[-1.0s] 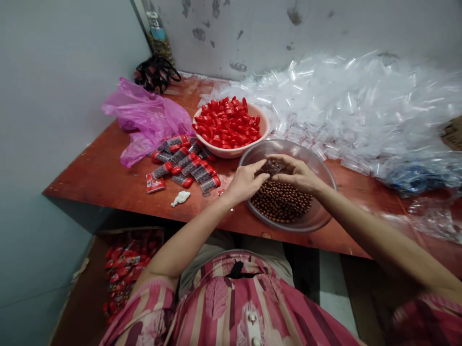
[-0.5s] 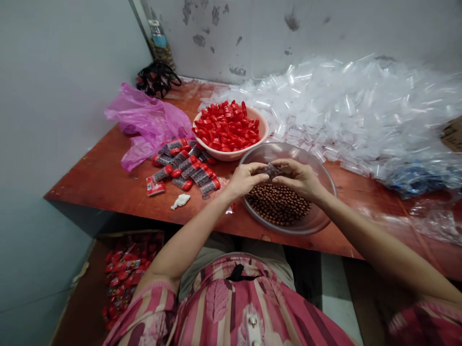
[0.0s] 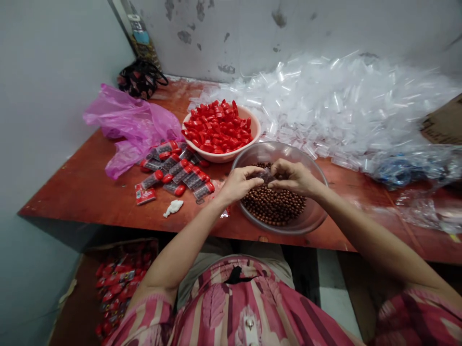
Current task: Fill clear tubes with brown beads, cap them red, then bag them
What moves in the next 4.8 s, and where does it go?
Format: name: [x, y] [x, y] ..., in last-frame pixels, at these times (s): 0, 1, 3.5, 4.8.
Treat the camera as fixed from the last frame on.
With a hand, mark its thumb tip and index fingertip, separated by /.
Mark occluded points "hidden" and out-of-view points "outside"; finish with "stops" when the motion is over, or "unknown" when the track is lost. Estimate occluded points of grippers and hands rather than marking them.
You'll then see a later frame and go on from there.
clear plastic tube: [266, 176] [256, 173] [266, 182] [263, 172]
red flip cap: hidden hidden [274, 181] [277, 168]
left hand: [262, 182]/[266, 174] [257, 176]/[260, 170] [270, 184]/[268, 176] [268, 174]/[269, 166]
right hand: [269, 186]/[273, 178] [238, 136]/[235, 135] [274, 187]/[273, 177] [292, 165]/[286, 162]

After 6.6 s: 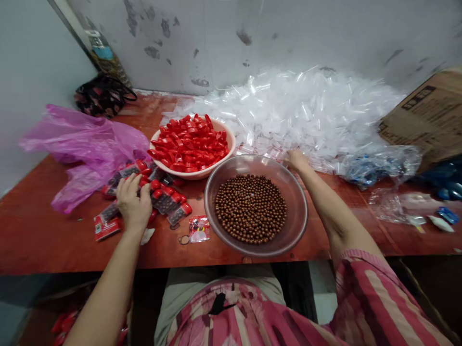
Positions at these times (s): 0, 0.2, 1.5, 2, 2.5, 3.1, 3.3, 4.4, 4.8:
clear plastic tube: hidden hidden hidden [251, 196] [237, 204] [236, 192] [240, 198] [225, 191] [223, 188]
left hand: [151, 184]/[145, 174] [182, 179]/[178, 164] [228, 175]/[229, 170] [228, 177]/[232, 177] [227, 176]/[230, 177] [237, 195]/[246, 185] [240, 197]/[247, 188] [228, 190]/[234, 180] [227, 191]/[231, 182]
right hand: [285, 160]/[286, 157] [293, 152]/[293, 149] unknown

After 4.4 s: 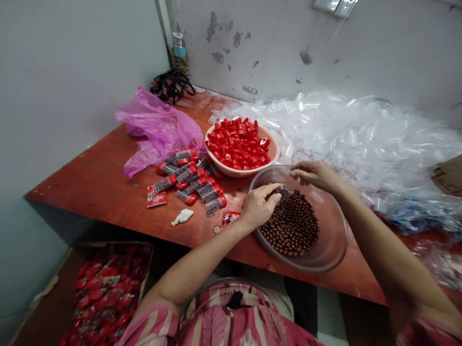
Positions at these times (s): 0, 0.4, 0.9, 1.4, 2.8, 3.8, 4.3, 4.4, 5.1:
clear plastic tube: [282, 194] [281, 191] [282, 190] [281, 195] [270, 185] [184, 157] stops
red flip cap: hidden hidden [292, 173] [286, 192] [272, 175] [194, 154] stops
clear plastic tube: [279, 191] [279, 191] [279, 191] [279, 191] [279, 191] [278, 196] [282, 199] [290, 194] [275, 196]
left hand: [278, 194]/[284, 186] [277, 195]/[280, 187] [278, 192]/[283, 186] [281, 202]/[290, 198] [272, 183]/[270, 177] [198, 163]/[200, 158] [204, 169]/[204, 160] [212, 170]/[212, 160] [269, 188]/[276, 176]
right hand: [290, 173]/[291, 176] [263, 141]/[260, 143] [294, 185]/[289, 179] [291, 203]/[295, 206] [277, 200]/[292, 159] [286, 192]/[281, 188] [286, 201]/[282, 198] [292, 197]/[289, 196] [279, 204]/[271, 192]

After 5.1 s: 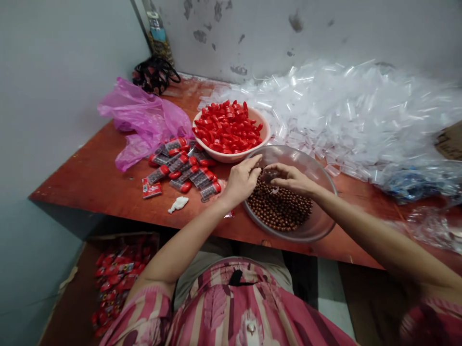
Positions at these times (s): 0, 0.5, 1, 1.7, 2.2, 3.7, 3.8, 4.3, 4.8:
clear plastic tube: [267, 176] [277, 173] [274, 174] [271, 169] [270, 171] [274, 172] [273, 171] [268, 170] hidden
red flip cap: hidden hidden hidden hidden [271, 161] [280, 166] [277, 164] [271, 163] [191, 139]
left hand: [258, 167]/[264, 155] [273, 174]/[278, 166] [275, 172]/[278, 165] [269, 171]/[273, 164] [270, 174]/[274, 168] [271, 174]/[277, 166] [270, 173]/[276, 165] [269, 172]/[274, 164] [189, 146]/[188, 140]
right hand: [270, 183]/[263, 172] [280, 179]/[279, 166] [277, 134]/[274, 136] [256, 124]/[256, 124] [281, 169]/[264, 160] [278, 179]/[276, 154] [272, 183]/[277, 153] [263, 180]/[268, 154] [290, 171]/[290, 169]

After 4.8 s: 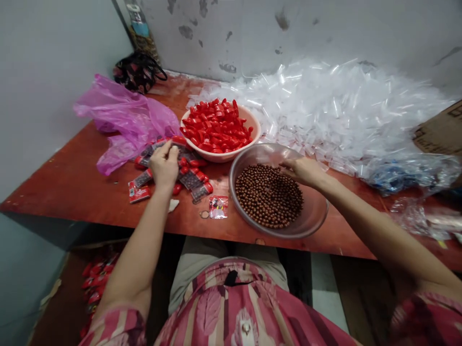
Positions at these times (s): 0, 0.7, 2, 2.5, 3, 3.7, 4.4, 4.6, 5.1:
clear plastic tube: hidden hidden hidden hidden hidden [271, 190] [260, 177] [268, 170] [261, 170]
right hand: [280, 170]/[280, 168] [238, 135]/[236, 133] [326, 167]/[325, 163] [322, 169]/[325, 164] [324, 169]/[320, 166] [277, 190]/[272, 188] [262, 186]/[256, 172] [267, 180]/[263, 166] [270, 142]/[267, 142]

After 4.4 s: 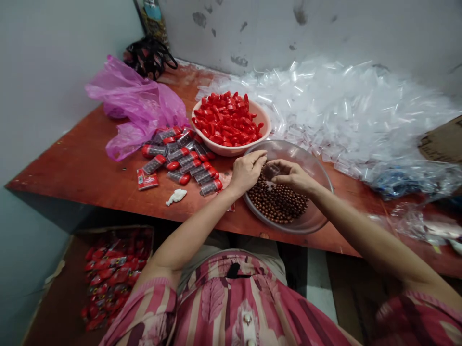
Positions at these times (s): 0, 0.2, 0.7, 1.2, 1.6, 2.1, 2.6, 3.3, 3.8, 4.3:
clear plastic tube: [270, 172] [279, 166] [275, 164] [271, 161] [267, 162] [274, 161] [276, 167] [274, 167] [278, 168] [274, 169]
red flip cap: hidden hidden hidden hidden [263, 117] [281, 156] [285, 161] [281, 163] [290, 166] [283, 167]
left hand: [265, 158]/[270, 153] [272, 165]/[275, 156] [281, 167]/[277, 163] [275, 163]/[276, 160] [272, 161]/[272, 158] [273, 165]/[274, 159] [276, 172]/[278, 164] [274, 169]/[279, 164] [279, 173]/[284, 165] [274, 171]/[281, 165]
right hand: [272, 181]/[266, 167] [279, 175]/[275, 161] [283, 138]/[279, 138] [244, 122]/[245, 123] [262, 122]/[268, 119] [286, 162]/[276, 154] [287, 167]/[283, 153] [286, 168]/[279, 158] [299, 163]/[286, 160] [284, 165]/[277, 166]

